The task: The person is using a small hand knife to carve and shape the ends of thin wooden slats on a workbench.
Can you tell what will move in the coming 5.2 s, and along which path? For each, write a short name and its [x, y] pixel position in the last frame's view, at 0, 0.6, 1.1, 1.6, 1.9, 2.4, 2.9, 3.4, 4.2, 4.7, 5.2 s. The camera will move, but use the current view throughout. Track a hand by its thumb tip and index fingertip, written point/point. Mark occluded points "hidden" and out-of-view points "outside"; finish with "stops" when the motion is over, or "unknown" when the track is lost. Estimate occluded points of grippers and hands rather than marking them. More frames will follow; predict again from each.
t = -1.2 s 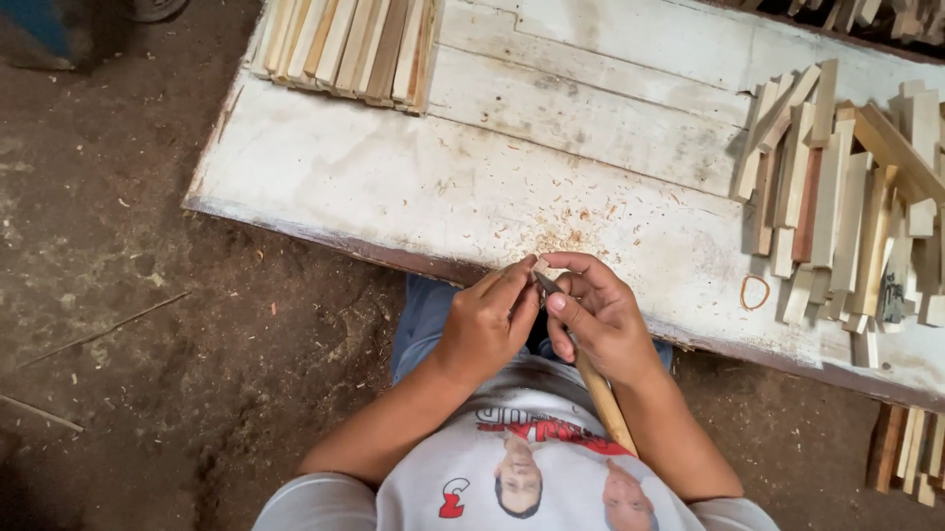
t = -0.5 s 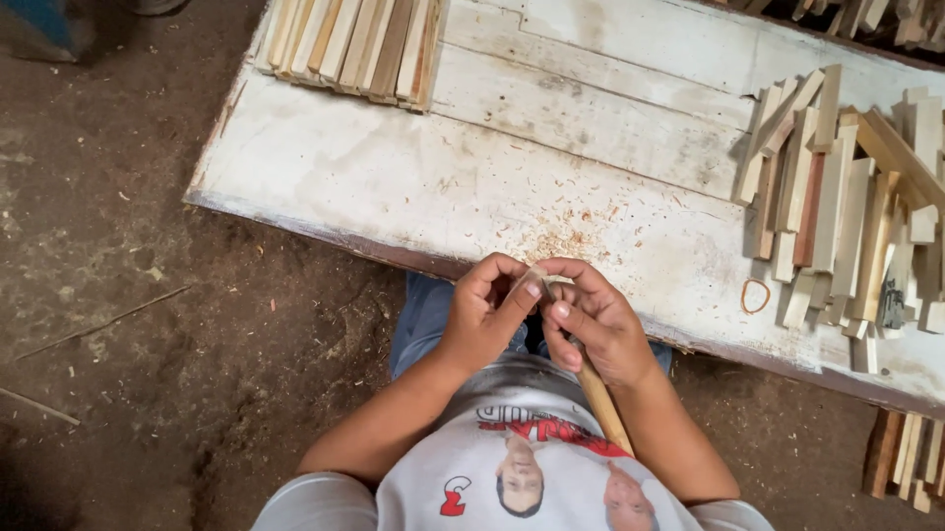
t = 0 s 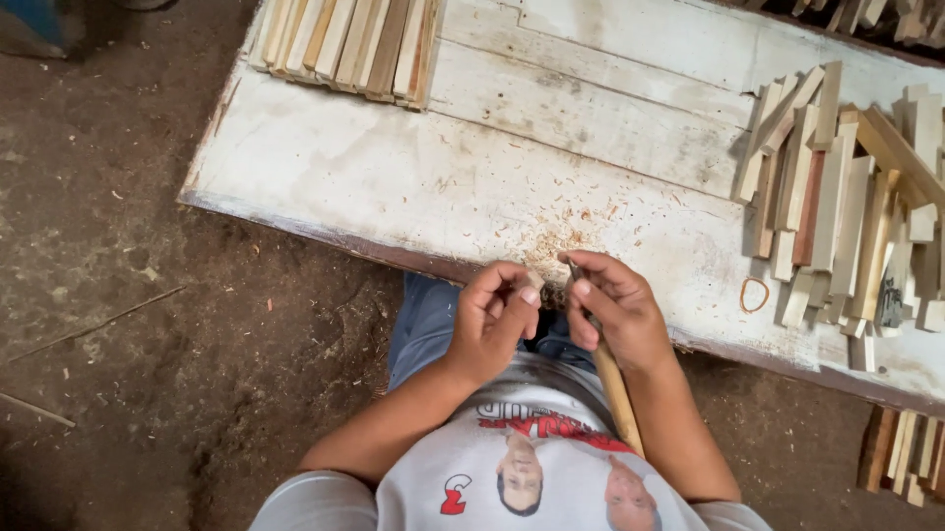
carving knife with long wooden handle: [607, 370] [585, 379] [584, 373] [576, 375] [581, 354] [531, 129] [516, 118] [736, 385] [764, 437] [676, 388] [651, 383]
pale pinkish wooden slat: [530, 285] [529, 287] [525, 285] [517, 291] [511, 279] [432, 69] [377, 17] [378, 26] stops
light brown wooden slat: [766, 202] [766, 202] [766, 202] [766, 202] [766, 202] [766, 202] [766, 202] [766, 202] [738, 183] [616, 230] [605, 260]
left hand: [535, 288]/[538, 293] [519, 279]/[526, 277] [519, 278]/[526, 279] [498, 266]/[514, 298] [494, 256]/[507, 273] [411, 122]/[401, 101] [379, 68]/[357, 54] [717, 245]/[722, 245] [743, 192]/[758, 173] [628, 233]/[638, 196] [608, 269]/[617, 232]
right hand: [581, 286]/[570, 260] [546, 309]/[533, 269] [546, 297]/[531, 269] [534, 302]/[524, 272] [528, 289]/[530, 233] outside outside [772, 301]/[752, 264] [824, 351]/[798, 313] [658, 291]/[659, 234] [624, 283]/[615, 246]

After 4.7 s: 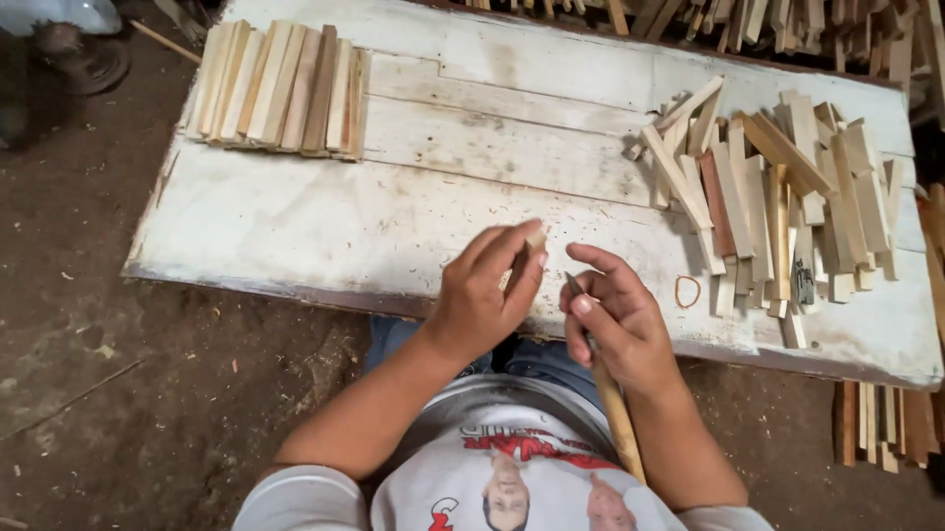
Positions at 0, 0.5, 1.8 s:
carving knife with long wooden handle: [608, 391] [582, 390] [571, 379]
light brown wooden slat: [527, 251] [518, 280] [505, 311]
left hand: [539, 252]/[540, 218] [524, 288]/[525, 253] [514, 315]/[507, 297]
right hand: [579, 302]/[574, 249] [546, 299]/[532, 265] [539, 295]/[525, 269]

